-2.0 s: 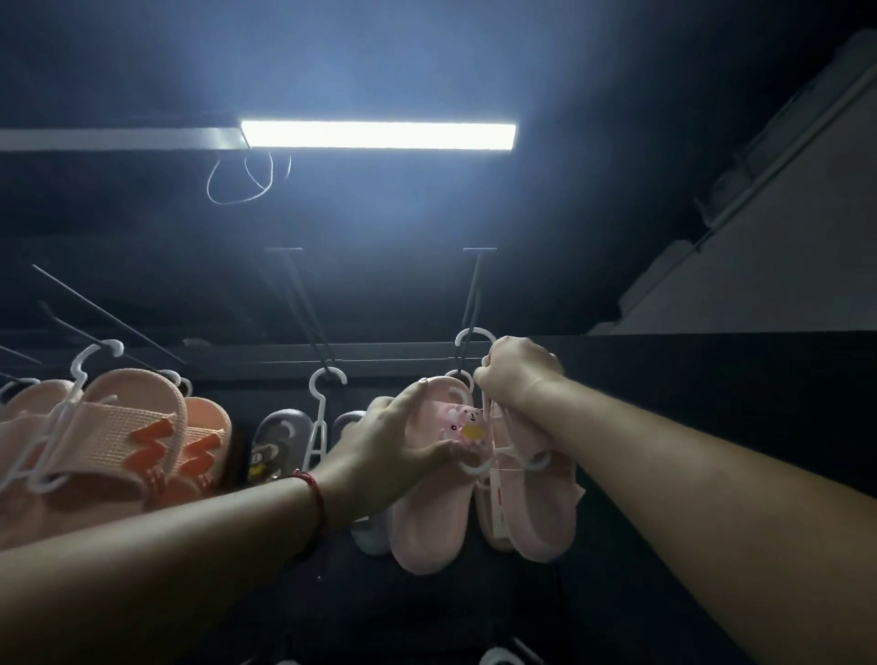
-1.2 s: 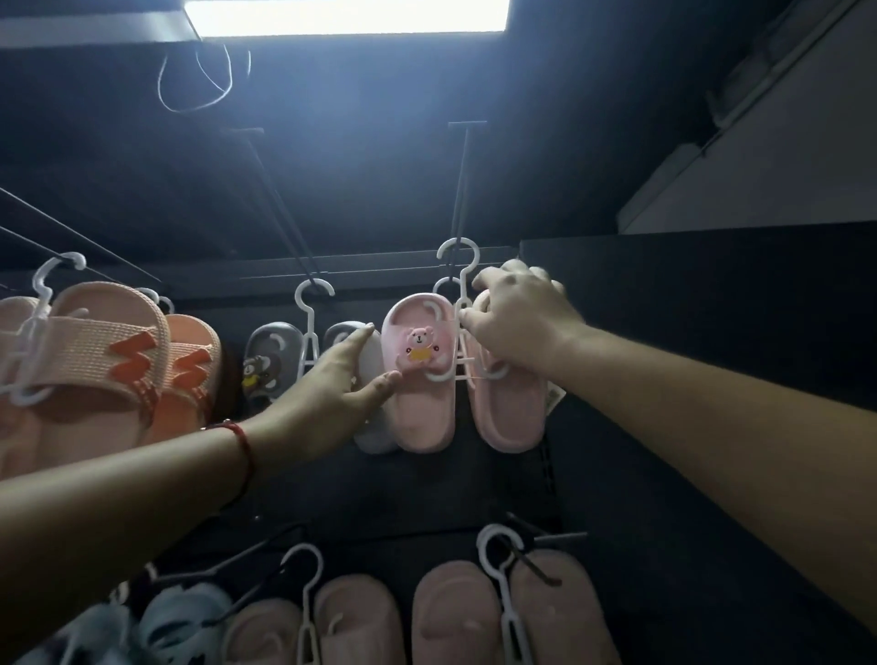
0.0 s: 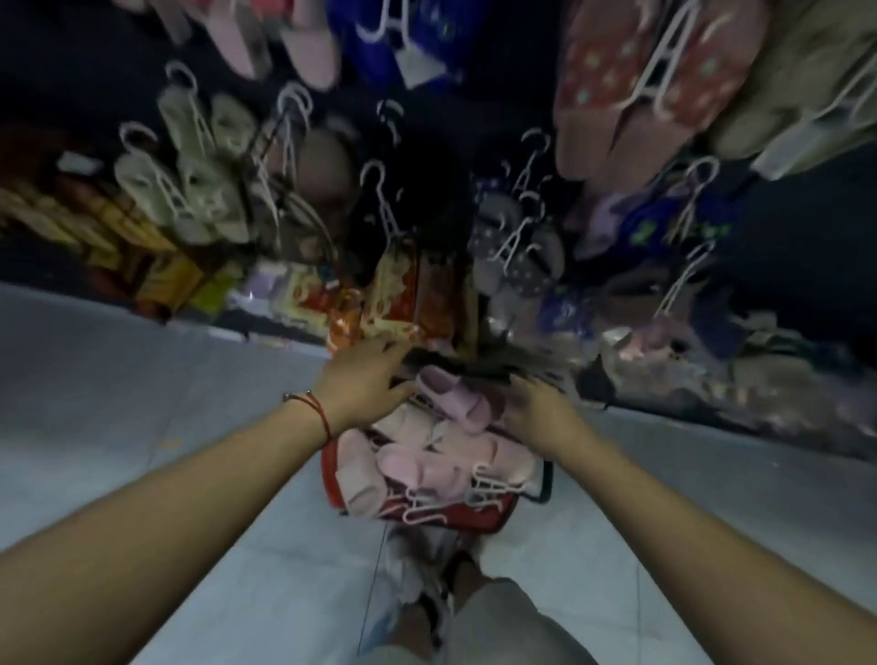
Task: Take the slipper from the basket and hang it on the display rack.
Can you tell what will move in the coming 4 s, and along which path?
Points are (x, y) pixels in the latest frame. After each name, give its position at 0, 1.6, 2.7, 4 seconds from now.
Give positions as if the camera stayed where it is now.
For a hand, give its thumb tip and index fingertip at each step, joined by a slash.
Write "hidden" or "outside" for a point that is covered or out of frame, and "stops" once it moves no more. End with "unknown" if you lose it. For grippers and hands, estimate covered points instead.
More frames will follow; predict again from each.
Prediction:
pink slippers with magenta cartoon figure: (422, 470) (415, 455) (438, 336) hidden
white plastic slipper hanger: (418, 509) (418, 509) (504, 342) hidden
left hand: (418, 382)/(412, 335) (437, 468)/(422, 481) (452, 359)/(460, 366) unknown
right hand: (496, 412)/(506, 378) (479, 421)/(477, 424) (470, 386)/(486, 369) unknown

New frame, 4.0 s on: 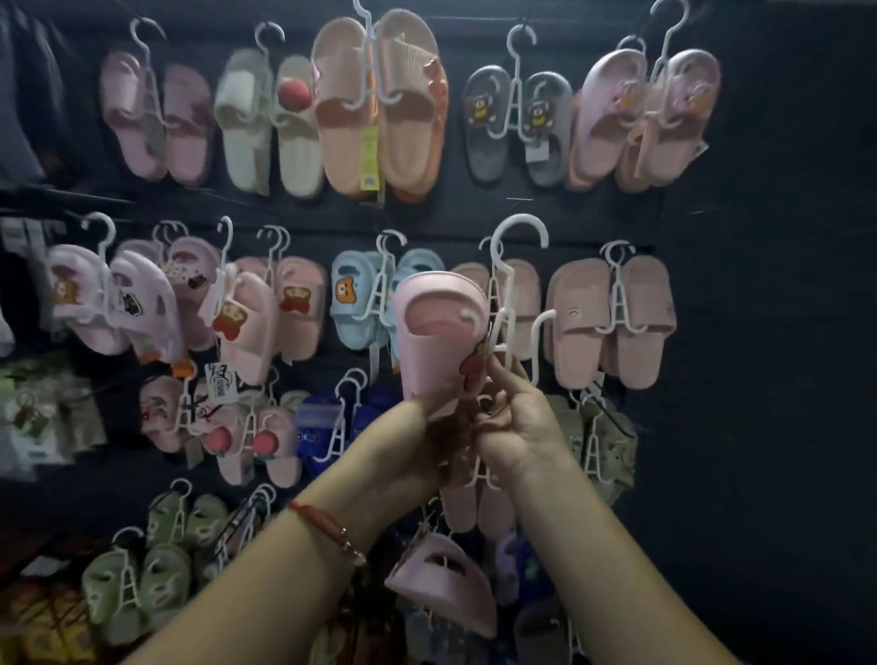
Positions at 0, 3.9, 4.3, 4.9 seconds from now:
pink slippers with magenta cartoon figure: (441, 350) hidden hidden (451, 388)
white plastic slipper hanger: (513, 308) hidden hidden (640, 249)

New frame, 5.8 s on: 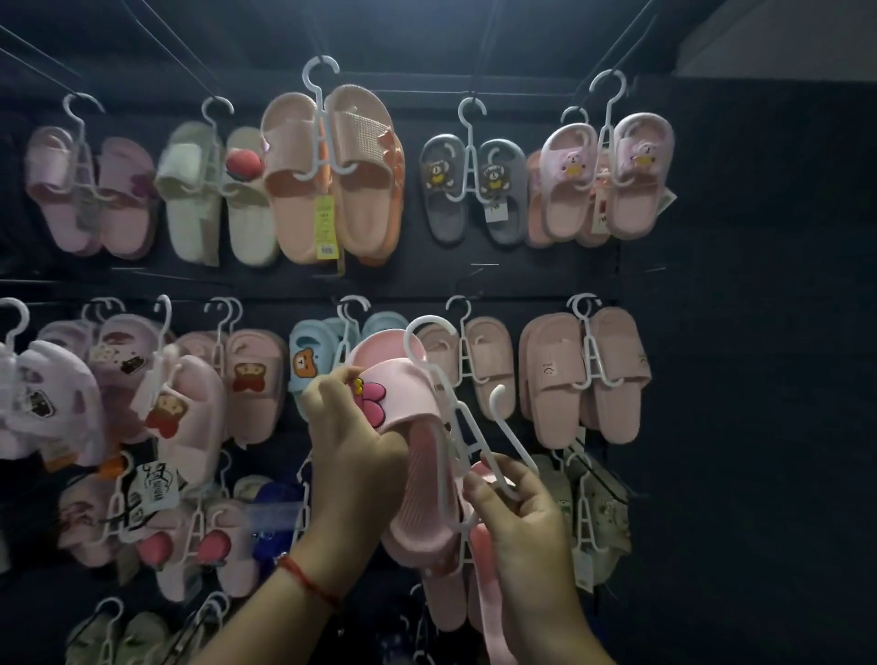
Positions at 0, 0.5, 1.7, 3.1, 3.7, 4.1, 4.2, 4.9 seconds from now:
pink slippers with magenta cartoon figure: (418, 459) (438, 476) (390, 594) (353, 579) (337, 535) (351, 524) stops
white plastic slipper hanger: (463, 418) (476, 388) (325, 450) (364, 504) (366, 474) (379, 463) (375, 458) (386, 437)
left hand: (392, 421)/(371, 371) (440, 484)/(391, 418) (349, 553)/(308, 445) (347, 614)/(314, 497) (336, 590)/(323, 477) unknown
right hand: (465, 475)/(478, 456) (477, 434)/(491, 419) (475, 540)/(481, 477) (449, 548)/(439, 534) (452, 468)/(428, 453) (355, 383)/(362, 398) (356, 375)/(363, 394) (387, 362)/(377, 380)

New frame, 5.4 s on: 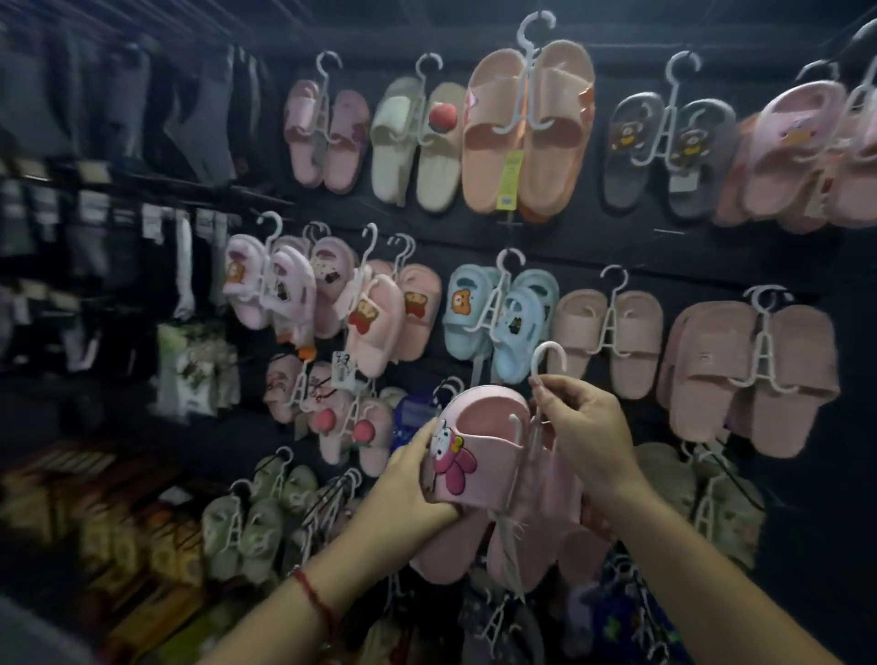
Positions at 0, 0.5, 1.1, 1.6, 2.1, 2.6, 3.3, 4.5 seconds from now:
pink slippers with magenta cartoon figure: (493, 480) (497, 491) (422, 385) (263, 230) (248, 135) (233, 109) (247, 97) (188, 95)
white plastic slipper hanger: (534, 439) (536, 455) (450, 350) (284, 181) (259, 90) (237, 67) (250, 58) (176, 69)
left hand: (469, 507)/(464, 421) (455, 501)/(441, 432) (402, 384)/(385, 330) (245, 207)/(234, 171) (216, 97)/(208, 64) (217, 72)/(216, 70) (242, 68)/(242, 63) (192, 158)/(214, 114)
right hand: (534, 385)/(524, 384) (530, 390)/(524, 391) (464, 306)/(459, 305) (305, 151)/(299, 122) (261, 44)/(247, 20) (255, 40)/(244, 25) (274, 31)/(269, 15) (239, 136)/(245, 122)

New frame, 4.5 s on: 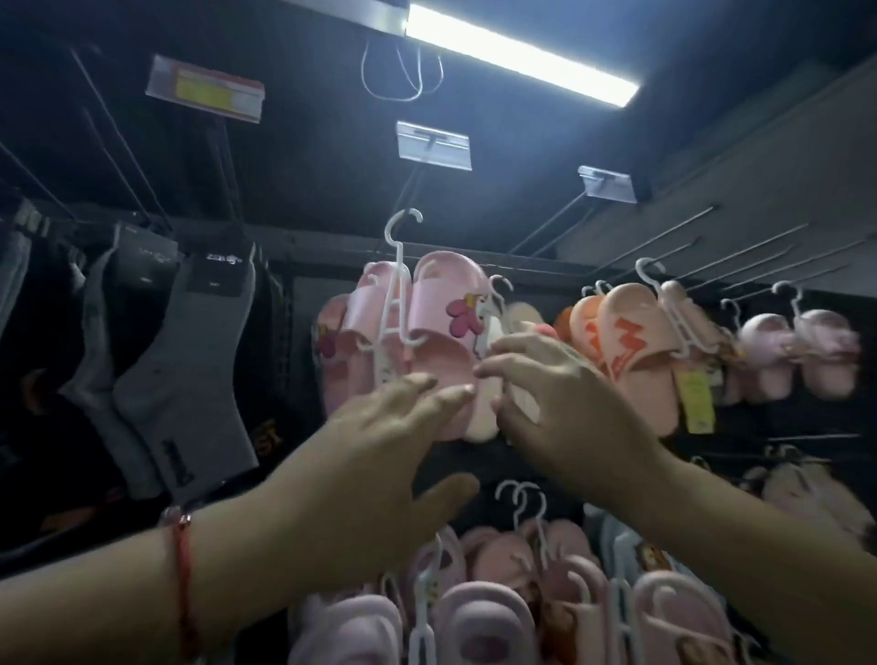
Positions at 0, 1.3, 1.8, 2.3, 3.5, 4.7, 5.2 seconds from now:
pink ribbed smiley slippers: (658, 272) (658, 272) (658, 272) outside outside hidden hidden

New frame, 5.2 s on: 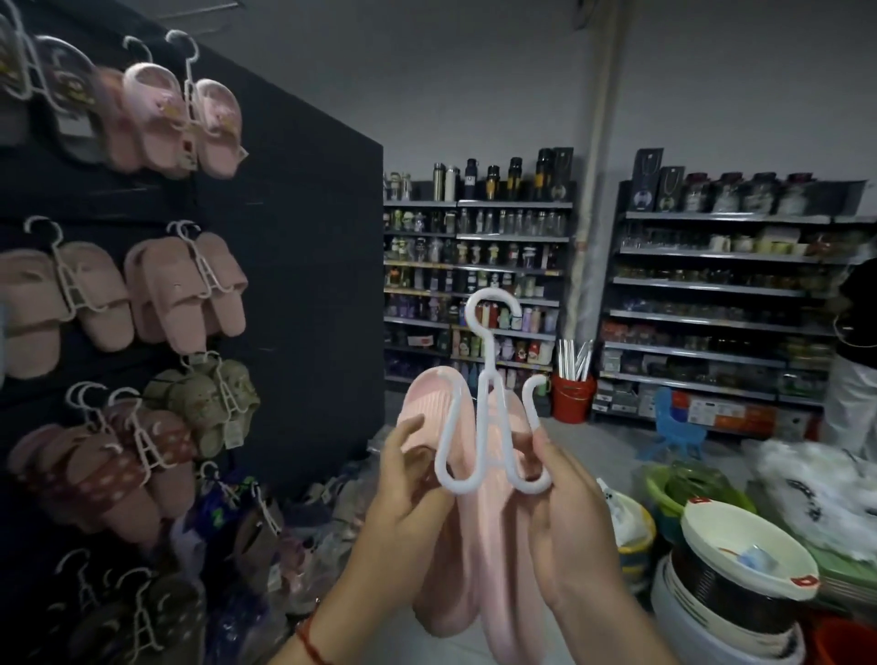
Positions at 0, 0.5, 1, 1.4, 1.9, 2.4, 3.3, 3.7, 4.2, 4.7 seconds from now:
pink ribbed smiley slippers: (473, 500) (494, 498) (508, 511) (522, 514) (497, 601) outside outside outside outside (410, 627)
white plastic slipper hanger: (491, 404) (504, 470) (534, 444) (542, 439) (495, 526) (467, 629) outside (451, 659) (435, 637) (425, 572)
left hand: (454, 487)/(440, 420) (489, 486)/(450, 396) (554, 551)/(533, 454) (513, 524)/(489, 428) (516, 625)/(475, 502) outside/(454, 616) outside outside/(434, 654) outside/(412, 637) outside/(405, 579)
right hand: (532, 429)/(498, 436) (549, 482)/(527, 489) (581, 464)/(548, 474) (584, 464)/(552, 470) (540, 540)/(520, 554) (518, 624)/(499, 623) (488, 631)/(473, 599) (475, 638)/(456, 615) outside/(456, 657) (421, 536)/(419, 515)

